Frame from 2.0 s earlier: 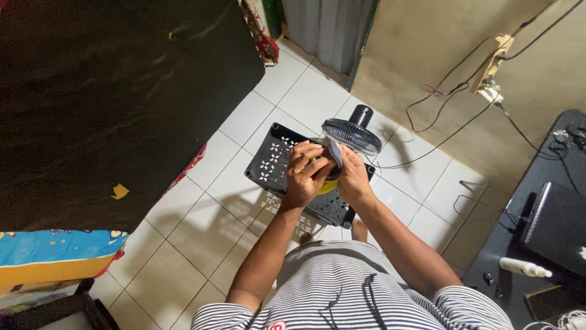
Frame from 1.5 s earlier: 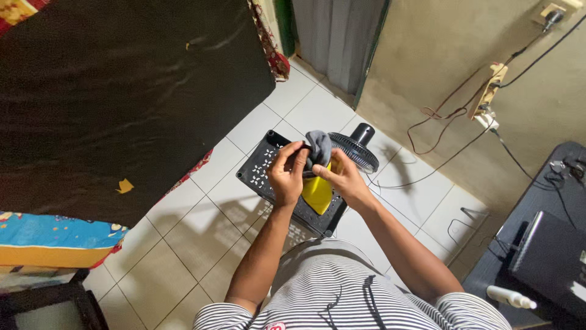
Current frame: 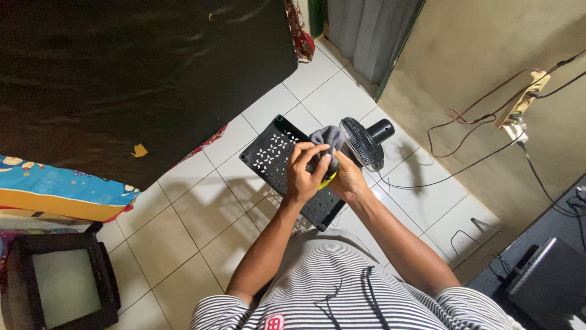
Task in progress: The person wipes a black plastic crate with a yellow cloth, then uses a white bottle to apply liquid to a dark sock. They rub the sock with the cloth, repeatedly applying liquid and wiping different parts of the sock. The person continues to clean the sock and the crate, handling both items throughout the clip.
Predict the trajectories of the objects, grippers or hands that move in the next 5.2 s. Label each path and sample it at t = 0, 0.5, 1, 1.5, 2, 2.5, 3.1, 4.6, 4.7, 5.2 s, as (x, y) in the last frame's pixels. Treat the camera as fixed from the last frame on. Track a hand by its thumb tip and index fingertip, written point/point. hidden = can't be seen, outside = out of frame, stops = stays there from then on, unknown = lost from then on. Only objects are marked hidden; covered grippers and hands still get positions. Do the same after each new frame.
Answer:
grey and yellow cloth: (328, 154) (329, 176) (331, 167) (332, 161) (335, 160) (340, 154) (388, 190) (405, 284) (398, 266) (374, 168)
left hand: (328, 156)/(326, 145) (329, 161)/(329, 145) (325, 161)/(328, 149) (322, 158)/(327, 143) (328, 160)/(330, 147) (328, 161)/(330, 147) (388, 178)/(392, 166) (453, 271)/(450, 265) (437, 248)/(434, 243) (255, 171)/(244, 172)
right hand: (335, 147)/(322, 146) (338, 152)/(328, 152) (336, 157)/(330, 150) (331, 164)/(332, 153) (335, 158)/(334, 151) (339, 160)/(340, 150) (388, 177)/(383, 171) (422, 278)/(412, 272) (416, 256)/(405, 251) (393, 160)/(384, 158)

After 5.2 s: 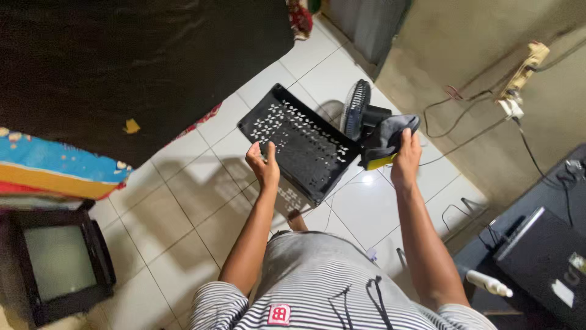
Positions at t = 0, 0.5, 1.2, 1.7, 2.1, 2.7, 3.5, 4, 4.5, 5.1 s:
black plastic crate rack: (299, 144) (312, 147) (317, 138) (316, 139) (311, 136) (317, 149) (310, 138) (282, 131) (281, 131) (287, 128)
grey and yellow cloth: (388, 141) (348, 120) (333, 102) (323, 99) (316, 96) (327, 106) (342, 118) (353, 145) (353, 148) (358, 141)
left hand: (271, 143)/(260, 145) (271, 143)/(271, 146) (282, 138)/(282, 136) (281, 135)/(283, 130) (292, 92)/(282, 106) (304, 85)/(298, 90) (315, 76)/(306, 84) (354, 114)/(350, 118) (360, 112)/(346, 119) (371, 92)/(359, 102)
right hand: (407, 133)/(398, 131) (341, 104)/(332, 100) (296, 89)/(295, 91) (298, 86)/(294, 89) (298, 92)/(290, 82) (298, 104)/(293, 101) (328, 110)/(321, 112) (342, 132)/(330, 127) (338, 129)/(331, 132) (349, 118)/(342, 118)

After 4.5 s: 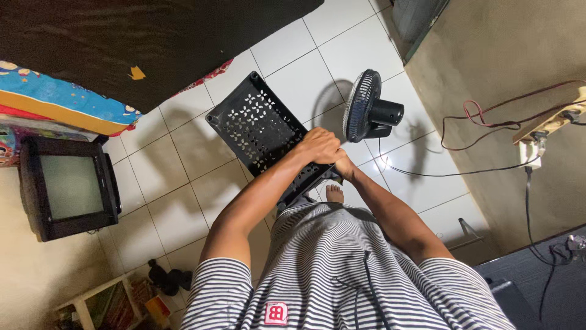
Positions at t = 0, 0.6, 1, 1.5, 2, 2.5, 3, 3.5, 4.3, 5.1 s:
black plastic crate rack: (264, 136) (266, 140) (258, 140) (245, 133) (247, 136) (237, 135) (227, 141) stops
grey and yellow cloth: (333, 176) (338, 173) (331, 168) (273, 205) (275, 196) (267, 203) (242, 206) (263, 215) (258, 216) (250, 202)
left hand: (342, 152)/(328, 152) (352, 143)/(340, 146) (263, 185)/(254, 184) (246, 201)/(247, 192) (249, 193)/(248, 186) (246, 200)/(247, 191) (241, 182)/(245, 179) (240, 182)/(250, 177) (243, 182)/(252, 180) (239, 179)/(247, 170)
right hand: (323, 151)/(317, 150) (336, 145)/(330, 142) (335, 166)/(327, 168) (280, 187)/(271, 187) (280, 179)/(272, 184) (281, 187)/(274, 182) (236, 208)/(240, 198) (248, 196)/(258, 195) (253, 204)/(253, 193) (235, 213)/(230, 193)

